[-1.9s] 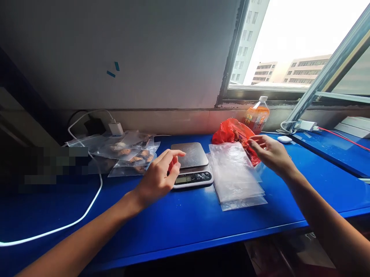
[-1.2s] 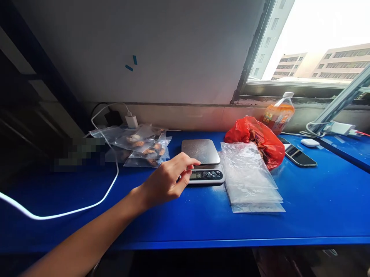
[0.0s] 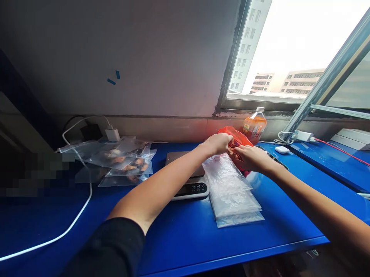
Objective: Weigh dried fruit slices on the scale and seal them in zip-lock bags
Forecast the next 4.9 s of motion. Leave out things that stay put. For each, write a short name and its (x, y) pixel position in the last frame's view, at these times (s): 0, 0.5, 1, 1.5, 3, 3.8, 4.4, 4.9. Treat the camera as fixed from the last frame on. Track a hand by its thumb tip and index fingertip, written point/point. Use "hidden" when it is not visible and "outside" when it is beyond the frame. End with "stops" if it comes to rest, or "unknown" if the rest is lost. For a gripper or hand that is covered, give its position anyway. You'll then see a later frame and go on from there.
red plastic carrier bag: (237, 142) (240, 150) (240, 148) (235, 143) (241, 148) (232, 154) stops
clear zip-lock bag: (121, 148) (121, 148) (121, 148) (121, 148) (121, 148) (128, 152) (171, 175) (161, 195)
left hand: (230, 149)/(231, 148) (227, 150)/(224, 145) (224, 142)/(221, 138) (225, 125)/(222, 125) (222, 131)/(222, 119) (123, 148)/(129, 145) (159, 184)/(158, 151) (158, 180)/(161, 177)
right hand: (234, 158)/(235, 157) (240, 158)/(244, 157) unknown

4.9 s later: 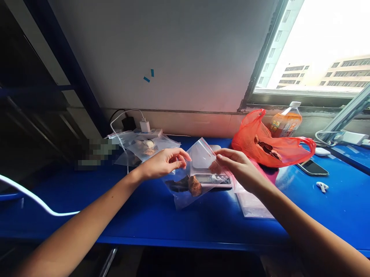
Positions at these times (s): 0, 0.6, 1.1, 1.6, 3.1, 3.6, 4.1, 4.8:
clear zip-lock bag: (194, 175) (187, 186) (185, 196) (187, 199) (173, 190) (169, 132) (208, 147) (346, 139)
left hand: (189, 164)/(190, 162) (192, 170)/(199, 158) (201, 186)/(203, 186) (205, 183)/(203, 186) (186, 164)/(187, 164) (145, 123)/(143, 124) (174, 148)/(169, 149) (193, 171)/(200, 164)
right hand: (214, 158)/(210, 160) (210, 175)/(205, 163) (202, 182)/(209, 176) (205, 183)/(209, 178) (198, 183)/(207, 190) (199, 172)/(199, 162) (234, 162)/(232, 153) outside

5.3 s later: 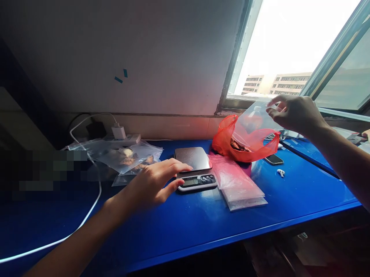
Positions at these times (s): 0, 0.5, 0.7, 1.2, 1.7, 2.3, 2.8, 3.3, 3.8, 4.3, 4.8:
clear zip-lock bag: (256, 127) (234, 93) (189, 151) (190, 156) (193, 161) (190, 158) (189, 219) (190, 193) (186, 200) (195, 225) (199, 229)
left hand: (180, 180)/(190, 171) (182, 173)/(183, 161) (168, 152)/(168, 145) (170, 153)/(166, 157) (182, 164)/(179, 170) (172, 151)/(167, 156) (190, 196)/(180, 205) (175, 165)/(166, 179) (166, 163)/(164, 180) (184, 187)/(179, 196) (187, 193)/(179, 204)
right hand: (268, 111)/(269, 107) (262, 99)/(259, 104) (216, 140)/(216, 147) (213, 145)/(208, 148) (212, 145)/(212, 148) (217, 141)/(217, 145) (188, 192)/(203, 199) (202, 156)/(203, 176) (197, 162)/(200, 180) (195, 187)/(187, 180) (194, 196)/(187, 188)

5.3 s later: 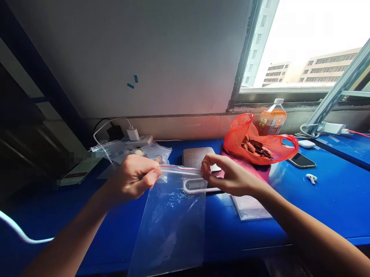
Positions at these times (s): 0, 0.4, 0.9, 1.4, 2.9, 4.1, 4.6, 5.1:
clear zip-lock bag: (172, 219) (196, 201) (246, 177) (249, 181) stops
clear zip-lock bag: (134, 152) (134, 152) (139, 151) (155, 150) (178, 207) (173, 219) (165, 224) (168, 228)
left hand: (159, 170)/(148, 190) (172, 168)/(169, 186) (146, 150)/(143, 144) (157, 151)/(156, 143) (191, 187)/(195, 187) (193, 195)/(191, 202) (185, 184)/(186, 189) (185, 190)/(184, 188)
right hand: (211, 177)/(211, 176) (205, 169)/(202, 163) (245, 155)/(244, 157) (217, 156)/(215, 153) (197, 192)/(195, 168) (195, 202)/(191, 186) (189, 201)/(193, 197) (202, 200)/(202, 204)

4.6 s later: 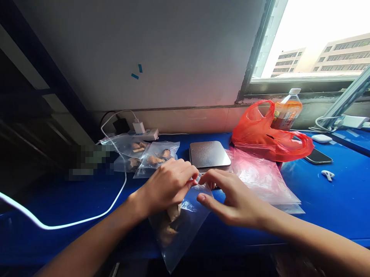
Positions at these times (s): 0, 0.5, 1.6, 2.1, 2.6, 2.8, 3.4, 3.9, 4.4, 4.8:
red plastic carrier bag: (268, 138) (268, 138) (268, 138) (273, 138) (271, 141) (276, 140) stops
clear zip-lock bag: (178, 219) (178, 223) (286, 124) (334, 142) (307, 137) (282, 115) (280, 116) (269, 112) (209, 170) (216, 217)
left hand: (194, 178)/(195, 183) (193, 184)/(192, 181) (240, 107)/(239, 102) (283, 125)/(280, 119) (252, 121)/(258, 113) (253, 120)/(256, 106) (167, 152)/(166, 145) (201, 155)/(203, 141) (183, 153)/(179, 152) (201, 179)/(198, 181)
right hand: (199, 195)/(202, 192) (212, 195)/(212, 199) (277, 155)/(269, 148) (344, 157)/(347, 146) (333, 139)/(338, 127) (296, 115)/(296, 103) (278, 103)/(286, 107) (309, 91)/(304, 95) (261, 126)/(243, 129) (209, 166)/(216, 170)

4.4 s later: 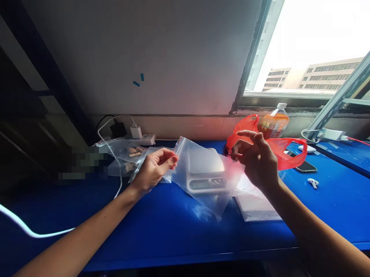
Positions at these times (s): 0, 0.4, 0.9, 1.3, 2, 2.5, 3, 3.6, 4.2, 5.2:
clear zip-lock bag: (205, 175) (211, 222) (204, 209) (200, 207) (201, 233) (203, 242) (189, 218) (192, 188) (250, 176) (251, 181)
clear zip-lock bag: (145, 162) (145, 162) (145, 162) (145, 162) (145, 162) (145, 162) (145, 162) (145, 162) (155, 160) (176, 169)
left hand: (181, 158)/(177, 158) (198, 184)/(194, 186) (186, 165)/(185, 160) (183, 163)/(181, 168) (200, 187)/(199, 193) (199, 191)/(198, 197) (183, 165)/(181, 170) (178, 159)/(174, 165) (155, 156)/(149, 150) (160, 161)/(174, 145)
right hand: (252, 135)/(236, 138) (205, 172)/(212, 176) (216, 164)/(223, 177) (217, 165)/(221, 178) (208, 192)/(204, 189) (207, 194)/(202, 192) (213, 176)/(211, 170) (216, 162)/(214, 155) (259, 152)/(260, 151) (248, 187)/(238, 154)

